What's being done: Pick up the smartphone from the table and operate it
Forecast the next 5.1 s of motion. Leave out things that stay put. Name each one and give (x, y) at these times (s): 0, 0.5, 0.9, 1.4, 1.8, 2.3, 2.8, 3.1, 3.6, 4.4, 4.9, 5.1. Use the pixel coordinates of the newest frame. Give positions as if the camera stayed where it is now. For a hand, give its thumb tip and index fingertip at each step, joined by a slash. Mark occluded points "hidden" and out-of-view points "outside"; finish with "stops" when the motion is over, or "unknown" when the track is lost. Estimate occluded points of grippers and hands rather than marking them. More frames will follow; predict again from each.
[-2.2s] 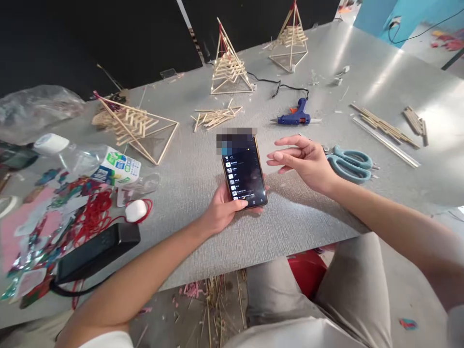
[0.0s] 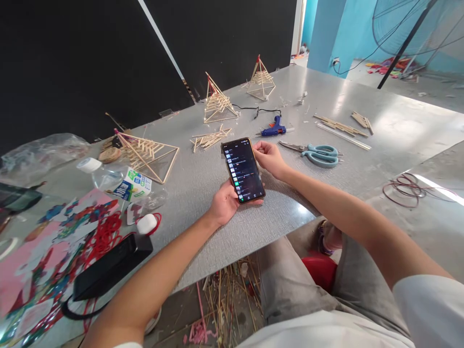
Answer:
left hand: (244, 193)/(253, 173) (253, 191)/(256, 174) (254, 195)/(255, 174) (251, 188)/(255, 175) (245, 186)/(254, 174) (252, 184)/(253, 175) (248, 190)/(250, 177) (250, 193)/(254, 178) (254, 192)/(254, 178) (256, 192)/(254, 176) (248, 183)/(252, 177) (247, 186)/(252, 176)
right hand: (241, 146)/(254, 154) (243, 146)/(253, 153) (250, 139)/(250, 154) (248, 143)/(254, 156) (245, 148)/(251, 156) (239, 160)/(244, 157) (246, 149)/(253, 159) (246, 149)/(253, 159) (245, 150)/(254, 159) (246, 149)/(254, 158) stops

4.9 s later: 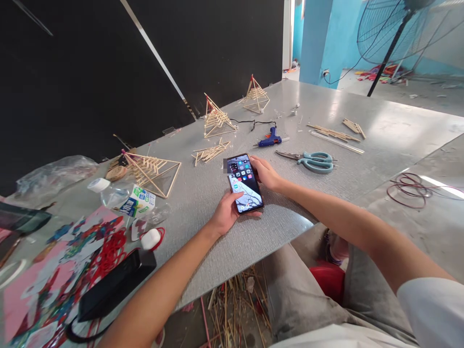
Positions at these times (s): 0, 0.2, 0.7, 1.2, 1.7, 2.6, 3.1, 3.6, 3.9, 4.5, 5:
black smartphone: (244, 184) (244, 184) (244, 184) (245, 184) (244, 184) (230, 183) (230, 182) (232, 178) stops
left hand: (247, 193)/(251, 187) (246, 196)/(251, 186) (247, 198)/(251, 186) (250, 195)/(252, 186) (240, 192)/(249, 186) (221, 182)/(230, 176) (217, 182)/(231, 175) (218, 179)/(235, 170) (219, 178)/(240, 171) (220, 177)/(243, 171) (219, 177)/(243, 173)
right hand: (245, 158)/(250, 167) (245, 158)/(251, 167) (244, 160)/(251, 168) (245, 159)/(250, 168) (242, 178)/(240, 167) (233, 174)/(231, 170) (234, 169)/(232, 168) (248, 162)/(239, 167) (251, 163)/(242, 168) stops

